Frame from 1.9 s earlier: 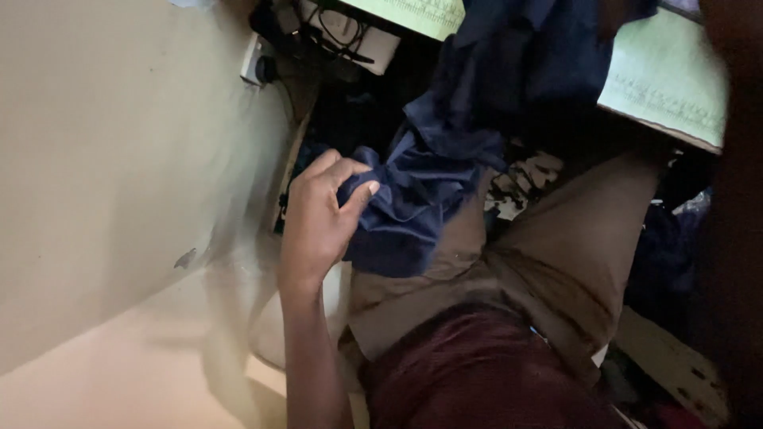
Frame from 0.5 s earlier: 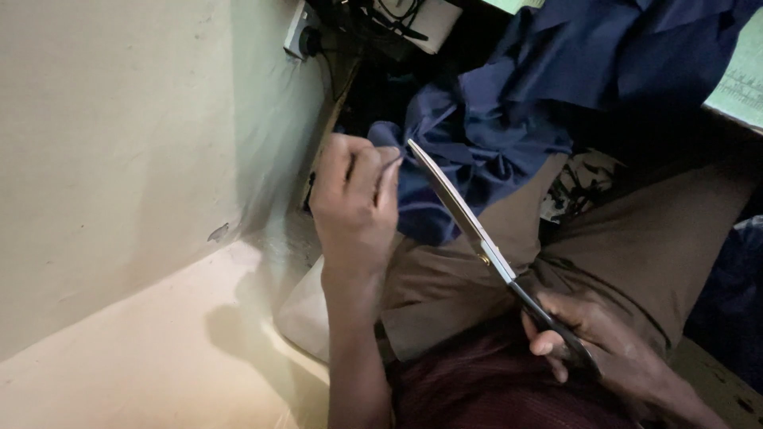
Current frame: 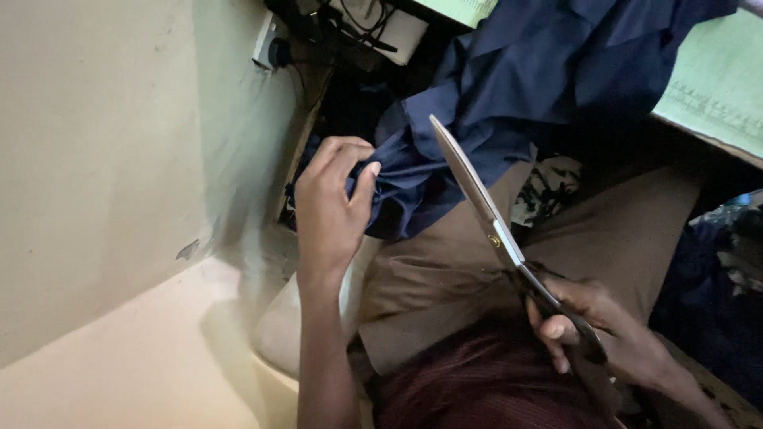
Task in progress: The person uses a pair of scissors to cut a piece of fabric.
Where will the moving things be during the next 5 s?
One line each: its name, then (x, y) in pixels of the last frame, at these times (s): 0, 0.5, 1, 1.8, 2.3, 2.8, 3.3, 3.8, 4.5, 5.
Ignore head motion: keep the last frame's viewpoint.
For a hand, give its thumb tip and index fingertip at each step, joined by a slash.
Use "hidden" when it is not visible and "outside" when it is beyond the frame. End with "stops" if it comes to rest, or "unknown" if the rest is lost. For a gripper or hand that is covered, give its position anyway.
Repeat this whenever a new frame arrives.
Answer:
large black-handled tailor's scissors: (504, 244) (485, 253) (447, 252) (485, 245) (474, 250) (475, 255) (491, 260) (628, 198) (448, 65) (447, 32)
navy blue satin fabric: (507, 107) (491, 93) (467, 96) (478, 94) (489, 95) (480, 99) (485, 96) (479, 119) (492, 71) (448, 119)
left hand: (377, 161)/(378, 159) (328, 181)/(331, 168) (315, 183)/(318, 191) (358, 181)/(355, 159) (385, 159)/(382, 152) (368, 149)/(371, 160) (370, 150)/(369, 156) (361, 177)/(353, 147) (368, 178)/(365, 178) (357, 186)/(352, 183)
right hand: (547, 322)/(544, 339) (527, 330)/(527, 338) (493, 325)/(498, 315) (528, 314)/(539, 322) (524, 319)/(514, 337) (524, 333)/(523, 340) (540, 336)/(550, 340) (659, 295)/(615, 305) (443, 148)/(467, 136) (371, 54)/(381, 72)

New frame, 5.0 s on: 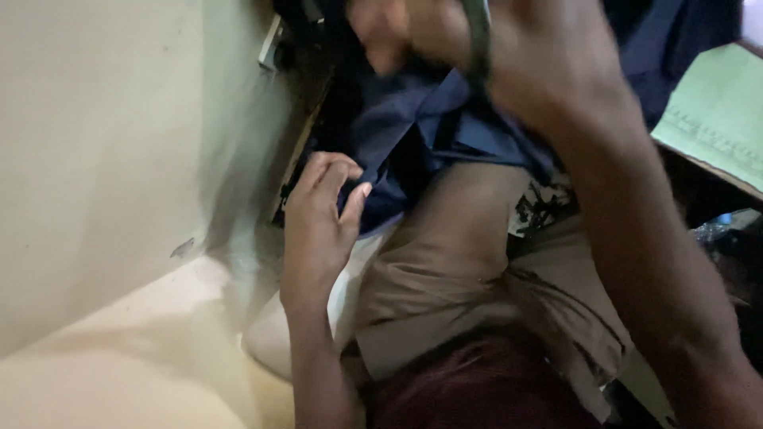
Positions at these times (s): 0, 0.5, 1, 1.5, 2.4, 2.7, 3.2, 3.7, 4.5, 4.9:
large black-handled tailor's scissors: (477, 30) (453, 258) (447, 233) (454, 229) (481, 249) (479, 255) (477, 257) (484, 263) (467, 232) (474, 230)
navy blue satin fabric: (459, 119) (473, 118) (452, 110) (444, 108) (507, 105) (509, 106) (504, 103) (502, 103) (482, 100) (441, 76)
left hand: (366, 181)/(361, 179) (325, 187)/(321, 176) (309, 176)/(314, 186) (305, 171)/(315, 185) (394, 163)/(388, 161) (387, 155)/(387, 166) (383, 156)/(386, 168) (376, 152)/(384, 147) (348, 164)/(351, 166) (320, 171)/(326, 183)
right hand: (403, 47)/(408, 67) (493, 318)/(506, 328) (493, 299)/(498, 287) (496, 284)/(510, 285) (529, 312)/(513, 331) (530, 325)/(510, 334) (516, 335)/(510, 338) (524, 332)/(530, 344) (515, 305)/(505, 293) (525, 305)/(535, 289)

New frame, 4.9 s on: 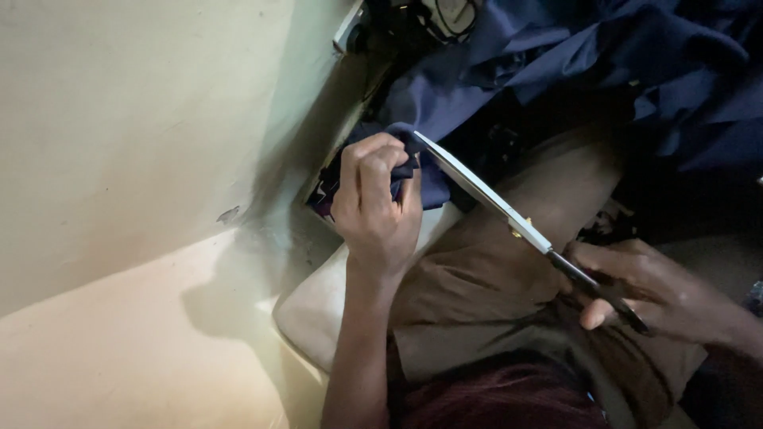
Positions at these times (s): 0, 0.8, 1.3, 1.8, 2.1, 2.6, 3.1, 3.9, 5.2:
large black-handled tailor's scissors: (531, 235) (557, 245) (538, 265) (526, 267) (527, 264) (540, 253) (495, 240) (504, 241) (514, 253)
navy blue satin fabric: (548, 66) (568, 71) (618, 77) (598, 68) (570, 63) (553, 67) (565, 82) (531, 54) (592, 68)
left hand: (396, 148)/(402, 160) (435, 158)/(420, 158) (460, 144)/(461, 140) (453, 149)/(451, 160) (449, 148)/(453, 145) (449, 146)/(447, 128) (409, 141)/(409, 144) (371, 142)/(387, 157) (437, 130)/(434, 145)
right hand: (580, 319)/(586, 306) (590, 319)/(591, 330) (591, 345)/(553, 353) (564, 356)/(553, 356) (553, 350)/(562, 348) (570, 336)/(564, 342) (534, 316)/(532, 321) (546, 326)/(559, 316) (571, 339)/(535, 339)

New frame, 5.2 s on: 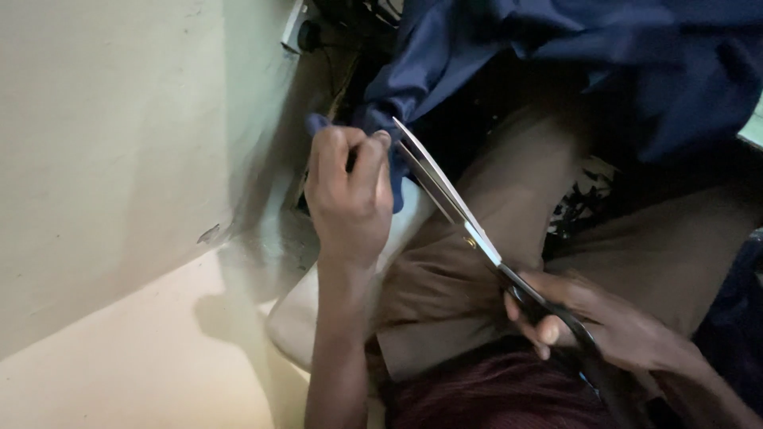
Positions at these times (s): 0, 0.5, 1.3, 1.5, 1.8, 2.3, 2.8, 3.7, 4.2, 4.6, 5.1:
large black-handled tailor's scissors: (482, 243) (484, 250) (486, 232) (500, 234) (509, 232) (511, 223) (543, 228) (536, 243) (548, 251) (687, 243) (605, 237)
navy blue satin fabric: (525, 42) (500, 29) (509, 43) (509, 45) (514, 43) (503, 50) (534, 52) (576, 55) (570, 59) (629, 32) (504, 145)
left hand: (377, 130)/(377, 146) (369, 133)/(372, 153) (357, 145)/(371, 144) (351, 143)/(365, 142) (355, 141)/(367, 137) (336, 136)/(363, 140) (413, 149)/(405, 125) (441, 112)/(448, 117) (445, 110)/(457, 102) (522, 101)/(506, 109) (363, 177)/(361, 166)
right hand: (541, 330)/(515, 327) (522, 336)/(525, 335) (528, 318)/(518, 312) (547, 321)/(535, 310) (564, 323)/(547, 304) (552, 311)/(564, 300) (596, 316)/(595, 317) (589, 341)/(574, 340) (593, 337)/(585, 343) (726, 352)/(650, 337) (614, 335)/(603, 332)

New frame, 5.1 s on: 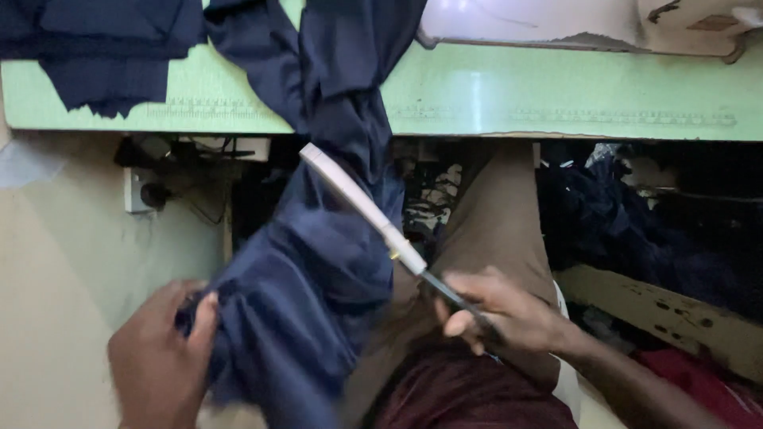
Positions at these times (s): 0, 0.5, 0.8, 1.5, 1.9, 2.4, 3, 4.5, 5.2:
large black-handled tailor's scissors: (407, 254) (350, 319) (344, 304) (363, 284) (360, 293) (346, 305) (375, 292) (385, 253) (446, 236)
navy blue satin fabric: (322, 214) (285, 217) (267, 221) (284, 205) (298, 194) (288, 200) (290, 205) (276, 214) (268, 163)
left hand: (208, 305)/(204, 296) (157, 316)/(158, 321) (164, 321)/(158, 328) (210, 285)/(213, 285) (233, 251)/(222, 247) (216, 261)/(221, 274) (210, 257)/(213, 261) (194, 257)/(192, 264) (263, 214)/(276, 231)
right hand: (442, 330)/(451, 326) (404, 377)/(411, 359) (406, 361)/(402, 337) (412, 337)/(428, 329) (407, 343)/(417, 351) (397, 358)/(415, 364) (421, 346)/(442, 346) (437, 298)/(453, 288) (481, 309)/(493, 326)

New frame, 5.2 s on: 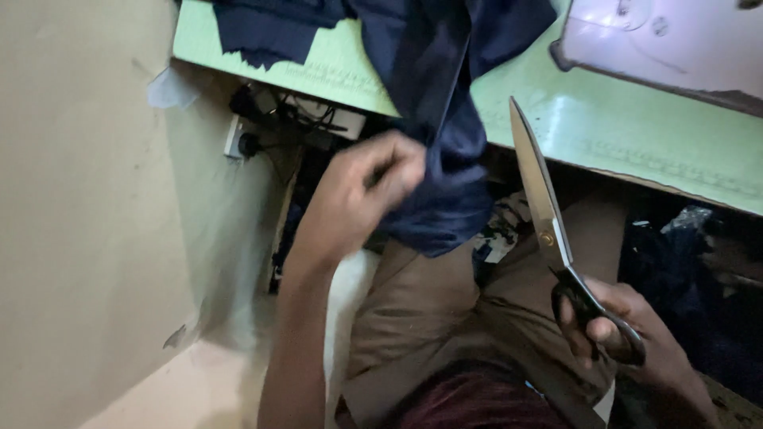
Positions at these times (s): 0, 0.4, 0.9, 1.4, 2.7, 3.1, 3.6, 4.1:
large black-handled tailor's scissors: (558, 244) (499, 246) (433, 296) (419, 293) (422, 281) (417, 273) (436, 273) (453, 276)
navy blue satin fabric: (435, 125) (432, 211) (418, 189) (390, 195) (408, 186) (388, 187) (376, 193) (419, 177)
left hand: (419, 170)/(414, 191) (329, 268)/(324, 279) (310, 232)/(302, 225) (284, 227)/(279, 247) (317, 225)/(306, 217) (291, 228)/(287, 230) (286, 230)/(280, 234) (352, 204)/(352, 195)
right hand: (590, 321)/(580, 347) (535, 323)/(529, 330) (482, 362)/(483, 366) (466, 357)/(476, 362) (462, 343)/(473, 351) (465, 339)/(467, 329) (482, 333)/(503, 328) (496, 338)/(486, 350)

